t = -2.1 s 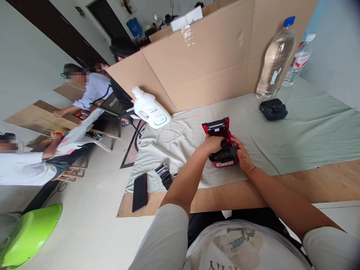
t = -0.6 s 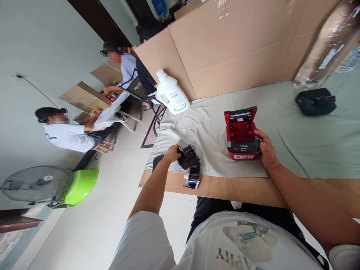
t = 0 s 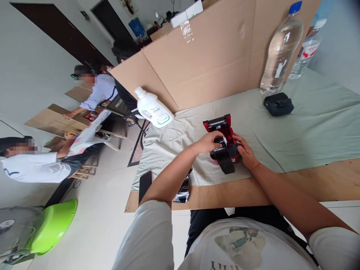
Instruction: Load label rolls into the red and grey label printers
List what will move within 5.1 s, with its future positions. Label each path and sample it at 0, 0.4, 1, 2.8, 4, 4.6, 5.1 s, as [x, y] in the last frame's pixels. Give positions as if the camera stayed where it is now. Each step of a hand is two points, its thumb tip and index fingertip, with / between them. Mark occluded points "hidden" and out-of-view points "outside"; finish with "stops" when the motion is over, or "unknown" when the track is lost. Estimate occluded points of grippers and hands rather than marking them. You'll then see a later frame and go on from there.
red label printer: [223, 144] [223, 146] [221, 143] [224, 141] [171, 124] stops
dark grey label printer: [278, 104] [278, 104] [278, 104] [278, 104] [278, 104] [265, 107] [219, 155]
left hand: [221, 147]/[226, 140] [224, 145]/[226, 140] [212, 127]/[211, 119] [210, 147]/[208, 138] unknown
right hand: [238, 146]/[232, 137] [238, 147]/[232, 136] [223, 163]/[223, 156] [238, 145]/[233, 139] [229, 144]/[230, 144] [257, 114]/[267, 103] [220, 170]/[222, 152]

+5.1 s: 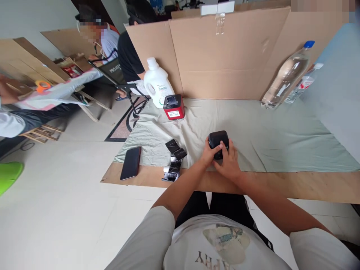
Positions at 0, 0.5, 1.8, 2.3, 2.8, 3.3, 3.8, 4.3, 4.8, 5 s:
small black label roll: hidden hidden [221, 153] [221, 153] [221, 150] [217, 149] [164, 153] [154, 162] [154, 158] [154, 158]
left hand: [221, 143]/[214, 135] [217, 150]/[211, 138] [213, 146]/[214, 146] [211, 151]/[213, 145] [210, 152]/[213, 148] [212, 149]/[210, 144] [170, 152]/[168, 148] [161, 151]/[160, 148] [172, 166]/[169, 160] [167, 175]/[172, 168]
right hand: [214, 158]/[221, 143] [218, 146]/[223, 134] [228, 133]/[227, 140] [227, 134]/[230, 142] [220, 150]/[221, 146] [221, 147]/[223, 144] [225, 158]/[225, 157] [229, 157]/[231, 157] stops

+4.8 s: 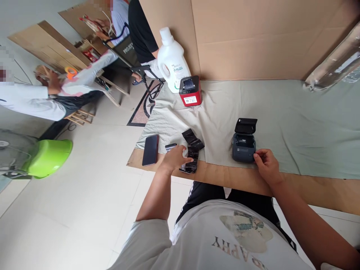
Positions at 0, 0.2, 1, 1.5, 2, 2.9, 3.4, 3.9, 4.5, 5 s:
small white-cored label roll: [185, 158] [185, 162] [222, 169] [249, 140] [243, 142] [243, 141] [244, 143] [245, 142] hidden hidden
left hand: [190, 157]/[186, 150] [184, 166]/[189, 159] [225, 174]/[224, 164] [232, 158]/[232, 148] [233, 161]/[234, 148] [236, 163]/[239, 150] [238, 164]/[240, 148] [237, 164]/[243, 151] stops
right hand: [254, 154]/[256, 153] [254, 153]/[255, 153] [237, 163]/[233, 159] [251, 141]/[253, 138] [249, 140]/[249, 139] [248, 139]/[245, 132] [247, 154]/[244, 153] [254, 126]/[252, 116] [246, 141]/[242, 139] [246, 143]/[242, 140]

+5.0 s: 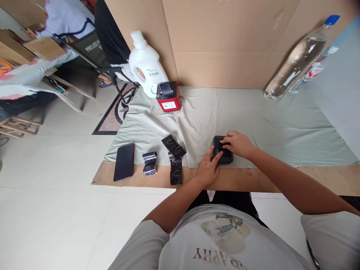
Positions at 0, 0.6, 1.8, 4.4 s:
red label printer: [169, 97] [169, 97] [169, 97] [206, 115]
dark grey label printer: [223, 149] [223, 150] [221, 152] [273, 105]
left hand: [217, 166]/[221, 152] [219, 166]/[220, 152] [220, 152]/[214, 144] [197, 118]/[194, 112]
right hand: [224, 145]/[220, 143] [222, 150]/[221, 144] [221, 151]/[218, 143] [211, 133]/[217, 117]

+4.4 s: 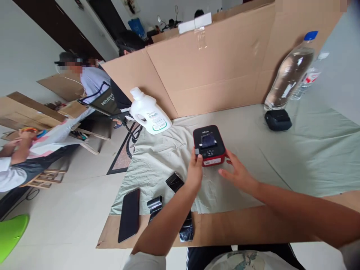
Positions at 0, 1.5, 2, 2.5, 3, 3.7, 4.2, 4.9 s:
red label printer: [209, 146] [233, 161] [232, 159] [236, 162] [236, 164] [234, 162] [234, 162] [238, 162]
black label roll: hidden [248, 173] [262, 173] [248, 168] [249, 166] [159, 186] [174, 193] [174, 193]
black label roll with wide tail: [175, 182] [175, 182] [175, 182] [175, 182] [175, 182] [175, 182] [194, 186] [234, 166]
left hand: [200, 153]/[195, 145] [225, 168]/[218, 146] [222, 147]/[217, 137] [229, 161]/[232, 155] [230, 165]/[231, 154] [161, 185]/[161, 175] [189, 187]/[193, 180] [232, 162]/[232, 159]
right hand: [218, 169]/[221, 148] [234, 182]/[236, 177] [256, 184]/[243, 166] [259, 168]/[250, 160] [260, 166]/[250, 159] [257, 164]/[247, 160] [255, 162]/[247, 159] [252, 173]/[245, 165]

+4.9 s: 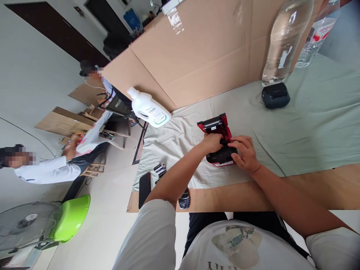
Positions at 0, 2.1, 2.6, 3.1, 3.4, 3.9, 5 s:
red label printer: [219, 145] [221, 145] [189, 138] [166, 134] stops
dark grey label printer: [276, 96] [276, 96] [276, 96] [276, 96] [276, 96] [276, 94] [212, 156]
right hand: [232, 153]/[228, 146] [236, 140]/[231, 142] [222, 156]/[219, 152] [222, 156]/[219, 154] [223, 155]/[221, 155] [251, 115]/[258, 105] [213, 157]/[219, 138]

